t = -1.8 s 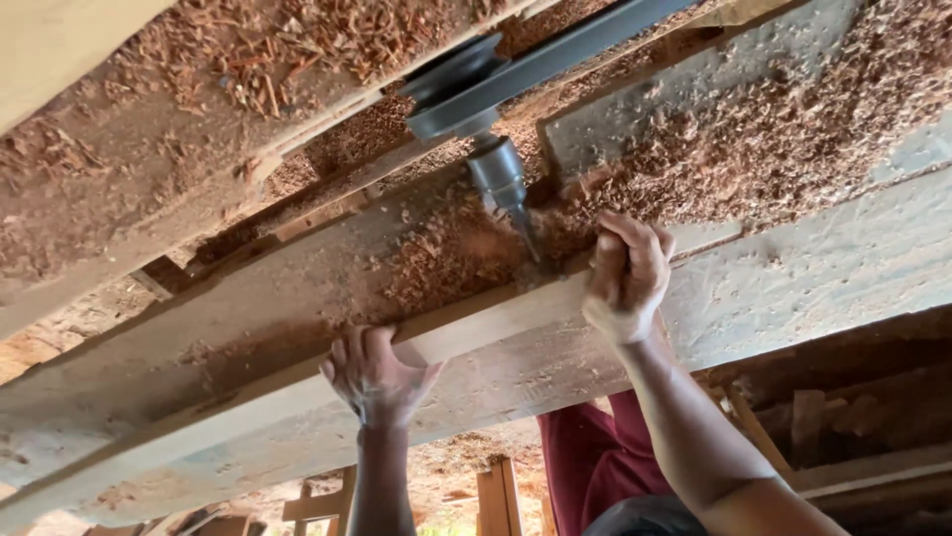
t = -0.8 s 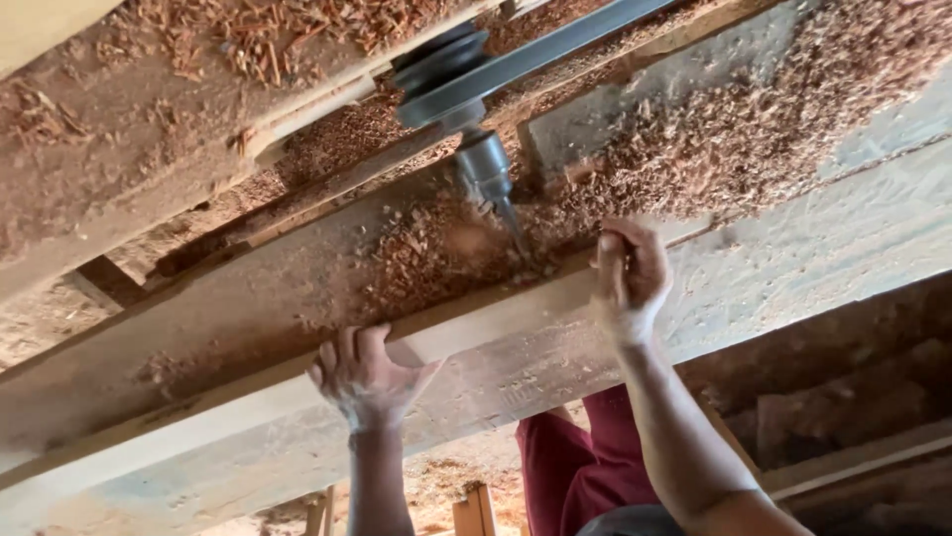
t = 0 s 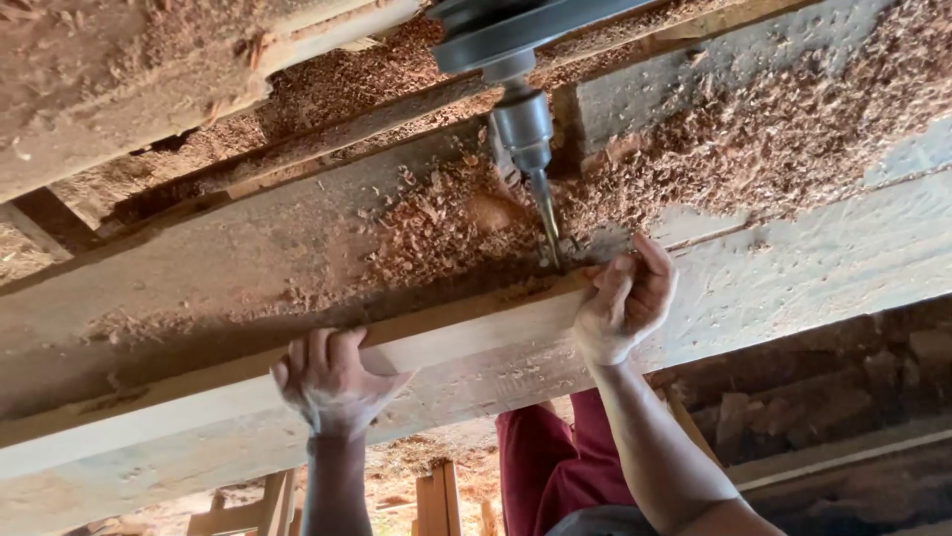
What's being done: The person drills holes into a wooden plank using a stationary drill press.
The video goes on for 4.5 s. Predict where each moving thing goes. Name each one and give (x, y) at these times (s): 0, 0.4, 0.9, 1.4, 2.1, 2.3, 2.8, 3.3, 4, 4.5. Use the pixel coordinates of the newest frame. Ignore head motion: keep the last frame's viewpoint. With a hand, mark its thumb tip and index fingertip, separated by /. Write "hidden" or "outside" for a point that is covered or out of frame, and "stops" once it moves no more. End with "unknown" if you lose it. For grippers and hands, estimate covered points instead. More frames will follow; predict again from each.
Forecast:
long pale wooden plank: (260, 392) (251, 393) (238, 388) (227, 381) (224, 377) (225, 376) (235, 368) (240, 385) (260, 376) (251, 379)
left hand: (410, 357)/(357, 337) (411, 356)/(349, 340) (402, 351)/(346, 338) (393, 352)/(335, 338) (403, 341)/(344, 333) (398, 337)/(339, 330) (409, 312)/(343, 314) (408, 315)/(338, 315) (422, 345)/(360, 331) (410, 342)/(360, 332)
right hand: (625, 259)/(638, 237) (620, 256)/(628, 238) (632, 254)/(639, 238) (618, 254)/(619, 241) (639, 246)/(656, 223) (651, 242)/(658, 212) (630, 227)/(629, 206) (633, 209)/(615, 203) (626, 241)/(635, 221) (633, 237)/(641, 219)

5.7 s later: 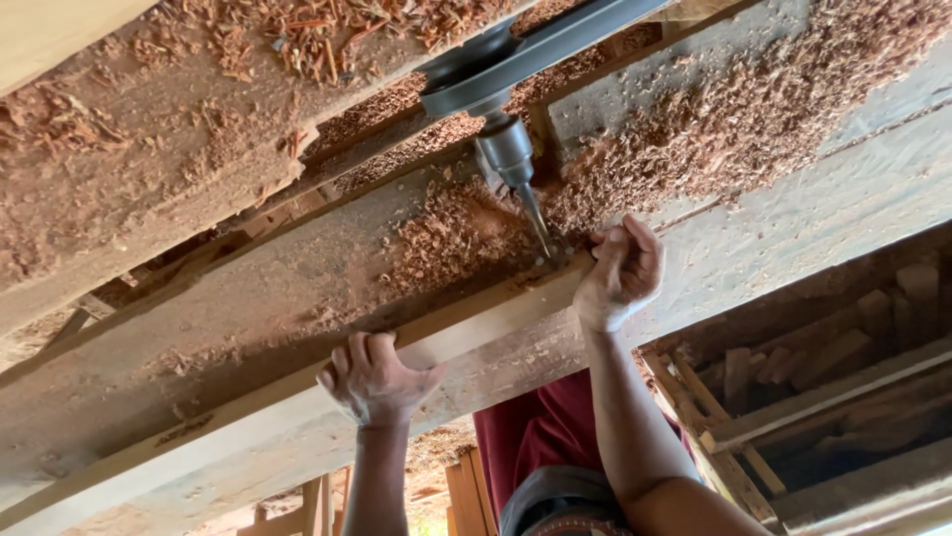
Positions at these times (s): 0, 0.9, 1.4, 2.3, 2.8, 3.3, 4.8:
long pale wooden plank: (302, 400) (302, 390) (316, 381) (329, 380) (330, 374) (340, 372) (334, 380)
left hand: (428, 343)/(389, 348) (436, 328)/(385, 332) (440, 332)/(390, 332) (514, 332)/(473, 307) (516, 330)/(473, 314) (515, 325)/(480, 302) (530, 307)/(465, 301)
right hand: (618, 232)/(628, 220) (633, 216)/(636, 201) (623, 223)/(621, 213) (627, 232)/(641, 221) (621, 230)/(630, 223) (621, 224)/(631, 218) (614, 223)/(610, 217)

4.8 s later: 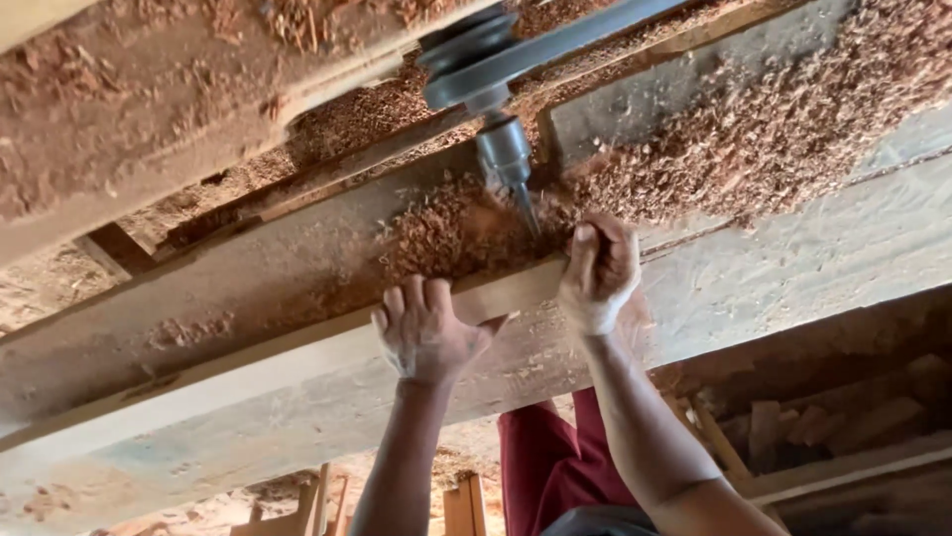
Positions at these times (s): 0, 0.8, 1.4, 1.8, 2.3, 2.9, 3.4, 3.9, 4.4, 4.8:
left hand: (506, 313)/(439, 300) (495, 329)/(458, 315) (500, 317)/(455, 313) (505, 312)/(458, 316) (499, 310)/(454, 319) (499, 308)/(457, 314) (484, 323)/(454, 309) (484, 318)/(452, 311) (487, 321)/(457, 313) (480, 313)/(457, 310)
right hand: (589, 229)/(584, 222) (604, 234)/(609, 222) (602, 231)/(605, 220) (605, 227)/(609, 215) (603, 227)/(607, 216) (606, 227)/(615, 211) (602, 241)/(599, 229) (602, 245)/(601, 229) (603, 233)/(603, 220) (602, 227)/(603, 215)

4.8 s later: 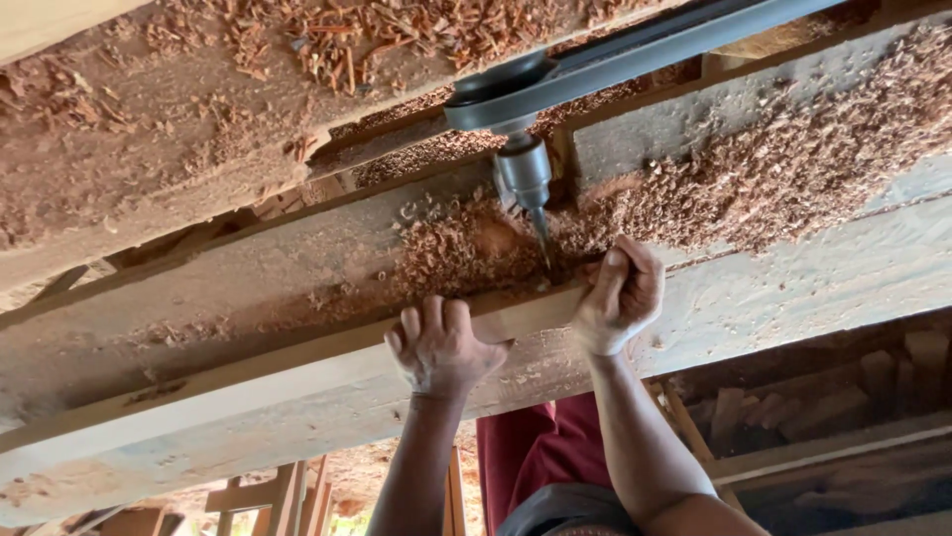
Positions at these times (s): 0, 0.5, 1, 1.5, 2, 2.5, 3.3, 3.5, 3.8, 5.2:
long pale wooden plank: (290, 374) (289, 372) (292, 372) (298, 365) (292, 363) (300, 372) (288, 367) (304, 375) (292, 378) (307, 385)
left hand: (483, 328)/(461, 327) (492, 328)/(460, 328) (494, 317)/(463, 325) (510, 310)/(457, 320) (524, 320)/(459, 319) (509, 315)/(447, 324) (510, 309)/(452, 311) (504, 322)/(467, 309) (508, 312)/(457, 304) (378, 358)/(314, 358)
right hand: (618, 252)/(621, 241) (624, 256)/(625, 241) (631, 248)/(631, 227) (615, 246)/(613, 229) (624, 264)/(628, 250) (620, 254)/(624, 230) (611, 258)/(621, 233) (630, 248)/(648, 227) (613, 243)/(616, 224) (632, 245)/(637, 238)

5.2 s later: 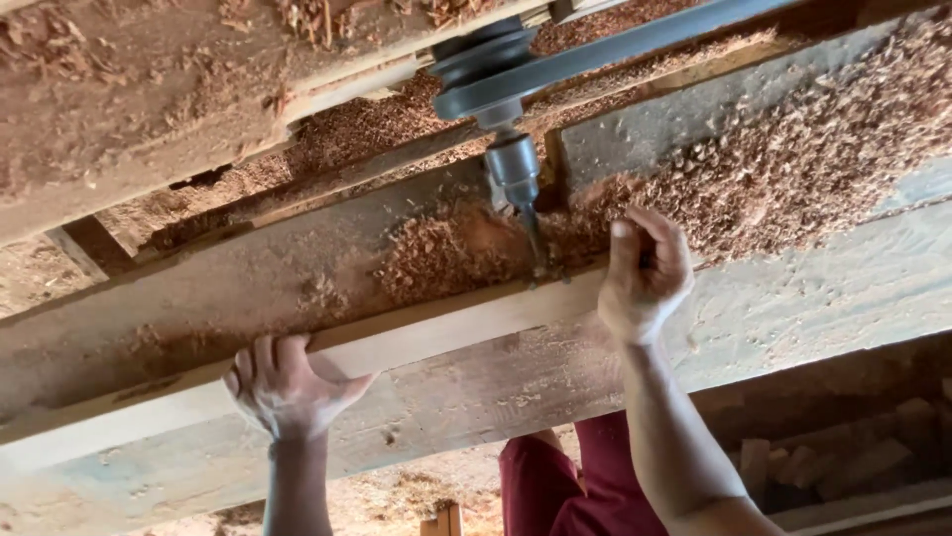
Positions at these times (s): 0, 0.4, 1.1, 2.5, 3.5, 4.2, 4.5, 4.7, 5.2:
long pale wooden plank: (290, 369) (289, 361) (295, 363) (315, 349) (330, 345) (333, 329) (311, 339) (303, 341) (291, 345)
left hand: (368, 357)/(301, 355) (372, 351)/(308, 341) (380, 351)/(319, 349) (380, 357)/(332, 340) (393, 332)/(347, 325) (394, 338)/(342, 317) (402, 332)/(341, 319) (398, 336)/(336, 324) (389, 336)/(323, 324)
right hand: (626, 224)/(631, 214) (636, 244)/(648, 234) (626, 237)/(642, 223) (647, 256)/(668, 241) (655, 204)/(654, 195) (614, 225)/(620, 214) (611, 231)/(617, 216) (617, 236)/(619, 221) (639, 228)/(652, 198)

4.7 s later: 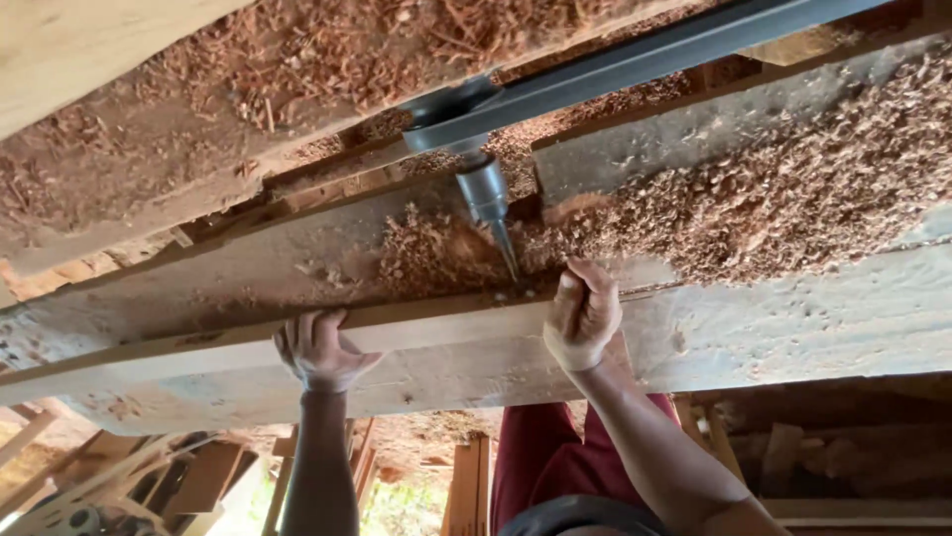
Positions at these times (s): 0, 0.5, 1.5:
long pale wooden plank: (297, 341) (286, 344) (261, 368)
left hand: (391, 331)/(340, 317) (382, 331)/(329, 317) (387, 354)/(331, 330)
right hand: (577, 273)/(575, 263) (592, 271)/(597, 251) (580, 268)/(581, 254)

